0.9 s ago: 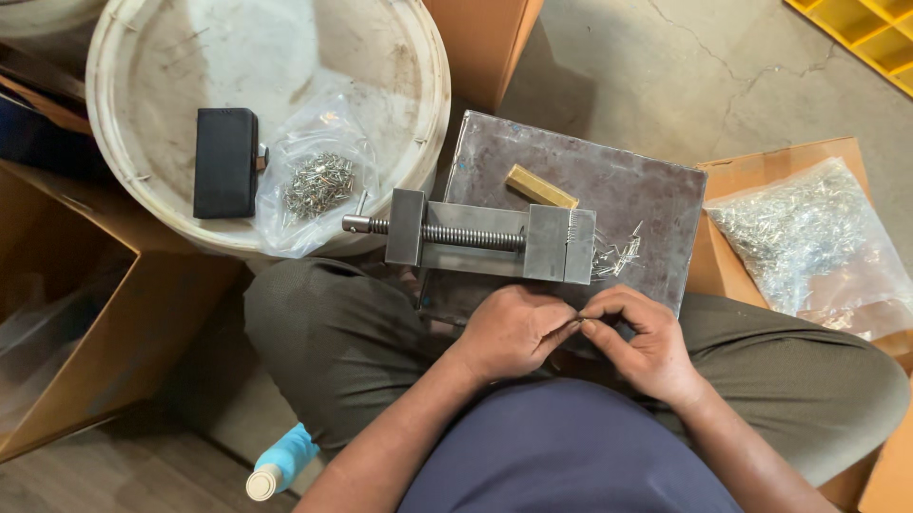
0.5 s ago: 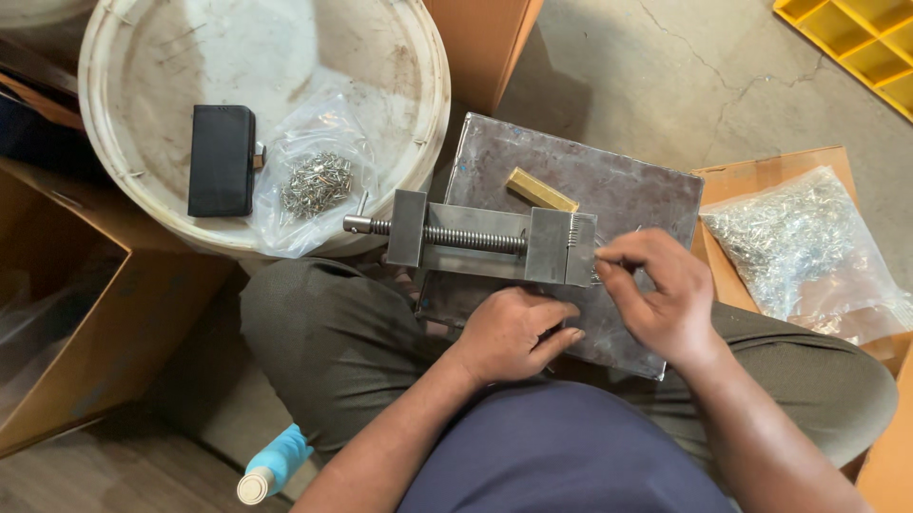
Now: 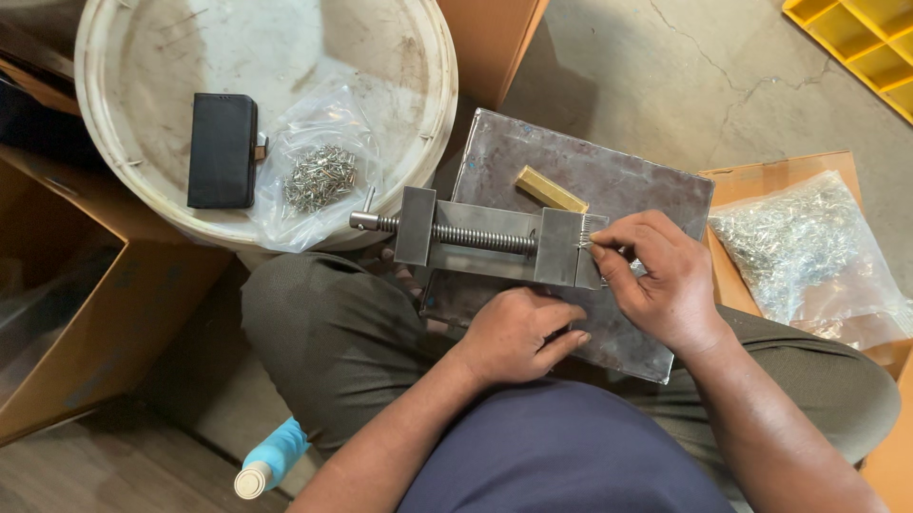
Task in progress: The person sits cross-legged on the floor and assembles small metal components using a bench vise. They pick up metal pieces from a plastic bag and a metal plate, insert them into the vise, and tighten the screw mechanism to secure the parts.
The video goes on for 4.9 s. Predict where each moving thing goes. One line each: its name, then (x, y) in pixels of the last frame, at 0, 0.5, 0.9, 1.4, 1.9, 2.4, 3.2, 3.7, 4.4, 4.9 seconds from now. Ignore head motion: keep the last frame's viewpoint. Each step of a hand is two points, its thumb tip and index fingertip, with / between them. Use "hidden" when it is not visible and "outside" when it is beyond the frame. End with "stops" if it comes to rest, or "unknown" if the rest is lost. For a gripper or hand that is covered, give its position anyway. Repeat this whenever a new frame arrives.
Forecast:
small silver metal pin: hidden hidden hidden (629, 262) (620, 289) (578, 313) (576, 319) (576, 321) (594, 232) (590, 238)
left hand: (583, 339)/(580, 320) (583, 339)/(579, 320) (578, 336)/(575, 320) (580, 336)/(575, 317) (585, 340)/(575, 314) (585, 343)/(570, 325) (588, 344)/(569, 329) (579, 331)/(562, 334) (581, 340)/(579, 319) (582, 341)/(579, 320)
right hand: (601, 248)/(602, 238) (598, 252)/(598, 232) (667, 245)/(670, 233) (632, 270)/(635, 260) (624, 292)/(621, 286) (588, 314)/(585, 309) (585, 315)/(588, 310) (588, 329)/(587, 319) (606, 235)/(610, 227) (603, 236)/(607, 229)

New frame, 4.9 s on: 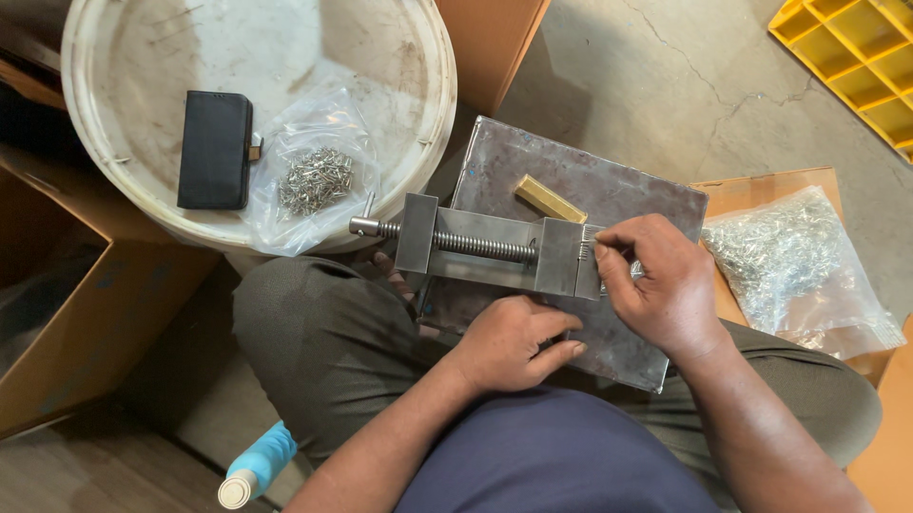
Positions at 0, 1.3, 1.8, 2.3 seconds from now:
small silver metal pin: hidden hidden (613, 283) (583, 321)
right hand: (601, 247)/(605, 239) (638, 282)/(639, 271) (614, 291)/(619, 285) (593, 323)/(588, 325)

